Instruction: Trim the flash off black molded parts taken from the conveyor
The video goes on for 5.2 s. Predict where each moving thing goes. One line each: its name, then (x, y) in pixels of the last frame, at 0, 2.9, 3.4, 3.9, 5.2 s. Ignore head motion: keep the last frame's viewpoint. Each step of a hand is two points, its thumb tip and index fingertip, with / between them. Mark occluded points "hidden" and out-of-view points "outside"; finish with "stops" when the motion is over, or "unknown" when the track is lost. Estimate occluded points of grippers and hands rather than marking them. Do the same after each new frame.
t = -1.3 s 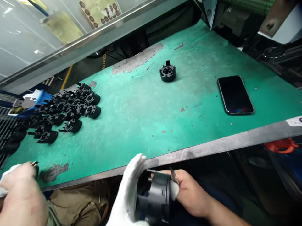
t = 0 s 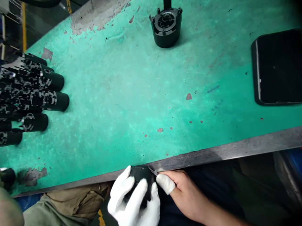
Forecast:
black round molded part: (140, 183) hidden (70, 134) (48, 101) (48, 101)
small trimming knife: (155, 172) hidden hidden hidden (169, 117)

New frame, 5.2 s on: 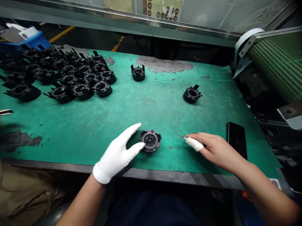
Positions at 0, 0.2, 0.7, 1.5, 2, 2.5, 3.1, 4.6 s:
black round molded part: (150, 141) (149, 142) (150, 147) (130, 141) (130, 140) (146, 159) (148, 156) (148, 155)
small trimming knife: (185, 138) (167, 141) (191, 118) (145, 147) (168, 125) (176, 151) (159, 158) (162, 151)
left hand: (145, 146)/(142, 125) (158, 153)/(143, 126) (151, 156)/(150, 129) (139, 146)/(127, 126) (138, 148)/(128, 126) (159, 172)/(142, 140) (160, 163)/(146, 140) (160, 165)/(150, 138)
right hand: (195, 144)/(185, 139) (179, 145)/(170, 139) (197, 124)/(190, 120) (157, 150)/(148, 143) (177, 135)/(171, 130) (188, 162)/(175, 149) (175, 165)/(162, 156) (173, 162)/(165, 152)

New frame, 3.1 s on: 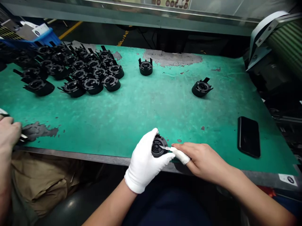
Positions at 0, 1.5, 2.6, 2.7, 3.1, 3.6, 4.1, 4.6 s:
small trimming knife: (168, 149) (172, 143) (164, 147) (164, 146) (167, 148) (165, 150) (167, 147) (179, 138)
left hand: (171, 154)/(156, 131) (171, 155)/(160, 129) (170, 156)/(152, 129) (170, 156)/(152, 129) (170, 157)/(152, 129) (169, 157)/(152, 130) (169, 158)/(153, 129) (166, 158)/(156, 160)
right hand: (185, 156)/(172, 148) (183, 153)/(175, 144) (179, 152)/(169, 145) (180, 148)/(170, 141) (180, 156)/(173, 156) (177, 158)/(171, 158) (183, 155)/(180, 157) (187, 144)/(180, 143)

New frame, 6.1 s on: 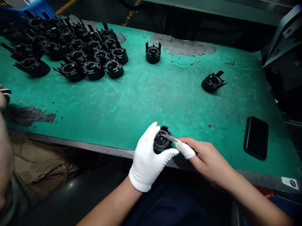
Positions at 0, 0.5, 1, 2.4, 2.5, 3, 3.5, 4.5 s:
black round molded part: (162, 140) (175, 140) (174, 140) (182, 142) stops
small trimming knife: (174, 139) (186, 139) (186, 145) (193, 140) (191, 141) (192, 143) (195, 155) (189, 143)
left hand: (175, 151)/(159, 127) (182, 156)/(169, 123) (183, 159)/(174, 125) (191, 165)/(172, 129) (194, 161)/(175, 125) (193, 157)/(180, 128) (196, 159)/(182, 131) (194, 155)/(184, 136)
right hand: (182, 150)/(173, 145) (201, 150)/(190, 141) (200, 154)/(188, 145) (207, 149)/(194, 142) (208, 151)/(195, 144) (212, 155)/(196, 145) (211, 164)/(197, 155) (203, 151)/(193, 143)

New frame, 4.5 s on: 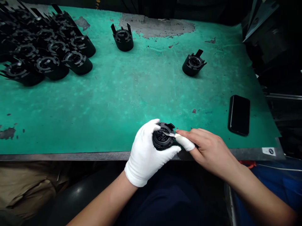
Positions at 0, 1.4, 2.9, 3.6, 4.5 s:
black round molded part: (163, 136) (165, 135) (163, 138) (163, 139) (150, 129)
small trimming knife: (172, 135) (178, 139) (176, 146) (174, 146) (181, 138)
left hand: (176, 148)/(163, 130) (179, 145)/(163, 128) (179, 152)/(164, 128) (179, 152)/(164, 127) (161, 142)/(145, 110)
right hand: (185, 141)/(177, 134) (191, 148)/(184, 138) (191, 157)/(178, 147) (188, 157)/(175, 148) (196, 145)/(183, 138)

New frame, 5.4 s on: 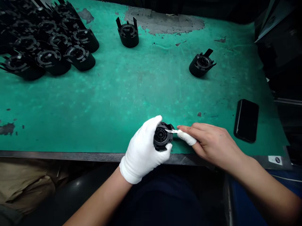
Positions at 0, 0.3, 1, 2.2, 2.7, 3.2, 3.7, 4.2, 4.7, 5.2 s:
black round molded part: (162, 136) (164, 136) (162, 139) (161, 136) (152, 138) (153, 139) (153, 139) (134, 128) (135, 127) (136, 127)
small trimming knife: (174, 131) (174, 131) (180, 132) (171, 143) (166, 160) (157, 177) (216, 162) (162, 132) (154, 130) (155, 130)
left hand: (167, 143)/(161, 119) (170, 142)/(161, 119) (167, 145)/(160, 118) (166, 149)/(169, 117) (164, 146)/(146, 122) (167, 148)/(146, 121) (164, 149)/(147, 124) (148, 141)/(126, 109) (144, 135)/(133, 110) (145, 135)/(133, 110)
right hand: (189, 137)/(178, 129) (185, 138)/(177, 130) (189, 142)/(180, 136) (190, 151)/(173, 145) (169, 165)/(164, 169) (150, 189)/(147, 196) (219, 168)/(204, 179) (171, 139)/(162, 132) (167, 135)/(158, 127) (168, 135)/(157, 127)

